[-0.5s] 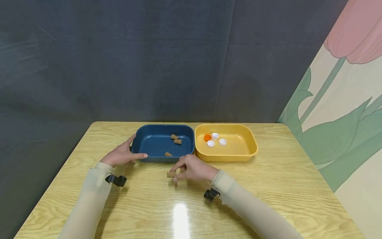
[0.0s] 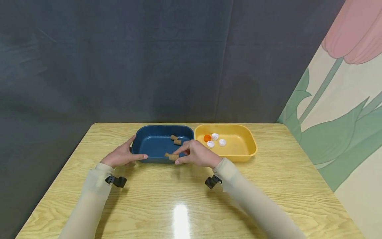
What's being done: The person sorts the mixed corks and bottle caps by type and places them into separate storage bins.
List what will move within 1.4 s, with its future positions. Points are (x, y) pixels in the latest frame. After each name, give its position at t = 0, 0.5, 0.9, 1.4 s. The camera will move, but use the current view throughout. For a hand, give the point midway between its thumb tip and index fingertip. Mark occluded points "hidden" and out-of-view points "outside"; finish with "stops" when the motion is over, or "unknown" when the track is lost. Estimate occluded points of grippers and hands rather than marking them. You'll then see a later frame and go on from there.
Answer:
brown cork: (174, 157) (174, 142) (176, 136) (176, 135)
right hand: (178, 160) (179, 145) (181, 139) (181, 137)

